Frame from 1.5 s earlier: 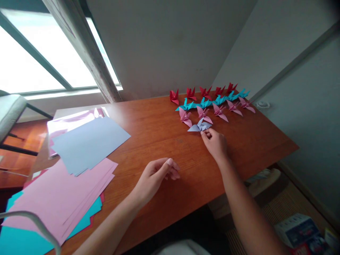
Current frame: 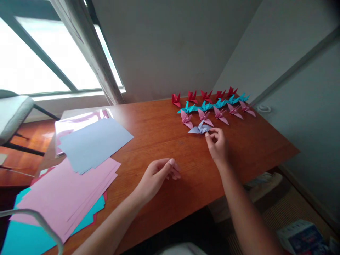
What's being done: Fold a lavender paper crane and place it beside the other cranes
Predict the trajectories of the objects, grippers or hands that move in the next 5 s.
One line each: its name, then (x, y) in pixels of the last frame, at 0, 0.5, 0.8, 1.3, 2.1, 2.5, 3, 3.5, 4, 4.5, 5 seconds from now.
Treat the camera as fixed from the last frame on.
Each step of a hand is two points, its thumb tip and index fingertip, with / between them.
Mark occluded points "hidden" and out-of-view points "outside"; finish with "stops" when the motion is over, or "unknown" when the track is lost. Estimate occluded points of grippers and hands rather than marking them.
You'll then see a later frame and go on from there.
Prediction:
lavender paper sheet: (96, 144) (96, 144) (96, 143) (95, 139) (125, 141) (141, 143) (151, 147) (159, 167) (161, 186) (157, 179) (159, 171)
left hand: (177, 159)/(180, 174) (141, 155)/(141, 148) (115, 157)/(118, 151) (107, 151)/(111, 152) (129, 153)/(131, 156) (138, 157)/(143, 158) (142, 161)/(148, 160) (149, 182)/(156, 180) (148, 199)/(154, 197) (176, 218)/(179, 190) (185, 207)/(175, 176)
right hand: (208, 134)/(209, 132) (179, 157)/(182, 164) (180, 157)/(182, 164) (180, 156)/(182, 163) outside (163, 183)/(159, 172) (154, 214)/(143, 215) (175, 183)/(165, 177) (178, 189)/(173, 189) (175, 175)/(171, 167) (176, 170)/(170, 161)

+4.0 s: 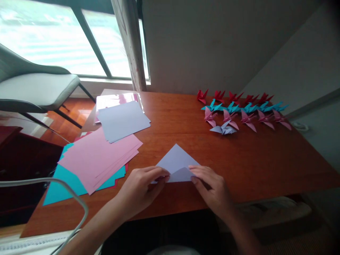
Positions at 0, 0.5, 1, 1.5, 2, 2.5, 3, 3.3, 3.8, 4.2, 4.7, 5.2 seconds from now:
lavender paper sheet: (178, 170) (176, 162) (177, 157) (177, 156) (182, 158) (185, 174) (188, 169) (188, 169) stops
left hand: (163, 178)/(169, 179) (189, 204)/(197, 178) (198, 198)/(192, 166) (201, 194)/(193, 163) (199, 191)/(194, 162) (184, 160)/(185, 156) (185, 160)/(183, 164) stops
right hand: (193, 178)/(188, 177) (192, 165)/(189, 157) (194, 160)/(188, 151) (183, 146)/(178, 138) (182, 147)/(183, 146) (186, 160)/(184, 161) (192, 157)/(191, 160) (194, 157)/(191, 160) stops

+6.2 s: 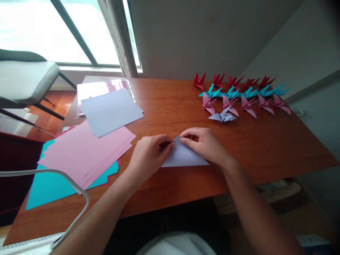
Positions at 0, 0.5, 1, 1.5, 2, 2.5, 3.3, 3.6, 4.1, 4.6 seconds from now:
lavender paper sheet: (181, 155) (178, 147) (177, 148) (176, 147) (179, 148) (179, 147) (178, 147) stops
left hand: (172, 145)/(172, 147) (191, 163)/(185, 147) (189, 164)/(184, 145) (189, 164)/(184, 146) (177, 147)/(181, 148) (178, 152)/(181, 151) (180, 157)/(182, 153) (179, 157)/(181, 153) (180, 156)/(182, 154) (173, 157)/(176, 150)
right hand: (182, 140)/(179, 141) (180, 134)/(177, 137) (180, 135)/(178, 137) (180, 135)/(180, 136) (182, 144)/(181, 146) (184, 146)/(183, 148) (187, 155)/(186, 154) (211, 158)/(210, 158) (193, 152)/(190, 153) (184, 149)/(182, 147)

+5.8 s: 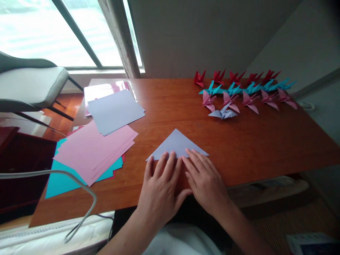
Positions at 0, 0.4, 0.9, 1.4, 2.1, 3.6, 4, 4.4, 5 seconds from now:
lavender paper sheet: (176, 145) (176, 146) (177, 147) (176, 147) (176, 153) (185, 155) (184, 156) (174, 157) (172, 154)
left hand: (190, 188)/(182, 160) (178, 184)/(173, 161) (163, 185)/(156, 158) (162, 187)/(154, 159) (160, 186)/(154, 160) (155, 168)/(166, 164) (157, 173)/(174, 162) (164, 166)/(170, 159) (158, 164)/(166, 157)
right hand: (188, 171)/(182, 157) (197, 172)/(191, 158) (202, 174)/(203, 156) (197, 158)/(197, 144) (197, 163)/(192, 159) (205, 156)/(196, 148) (202, 157)/(195, 145) (197, 158)/(185, 146) (191, 158)/(181, 156)

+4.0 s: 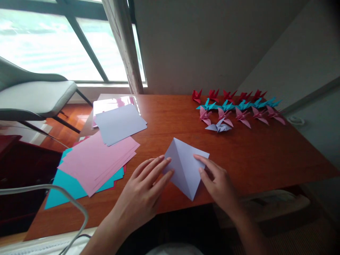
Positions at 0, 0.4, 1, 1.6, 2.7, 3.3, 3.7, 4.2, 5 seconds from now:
lavender paper sheet: (184, 166) (175, 168) (172, 165) (172, 162) (178, 166) (176, 153) (175, 155) (171, 156) (175, 158)
left hand: (158, 183)/(174, 172) (165, 177)/(171, 170) (159, 174)/(166, 167) (161, 173)/(168, 172) (165, 181)/(175, 177) (180, 190)/(194, 171) (191, 189)/(190, 163) (195, 187)/(191, 161) (184, 183)/(186, 164)
right hand: (201, 169)/(194, 157) (196, 169)/(185, 157) (191, 169)/(180, 167) (191, 174)/(184, 171) (192, 181)/(186, 180) (192, 159)/(188, 154) (191, 154)/(187, 148) (176, 139)/(175, 136) (180, 151)/(177, 147)

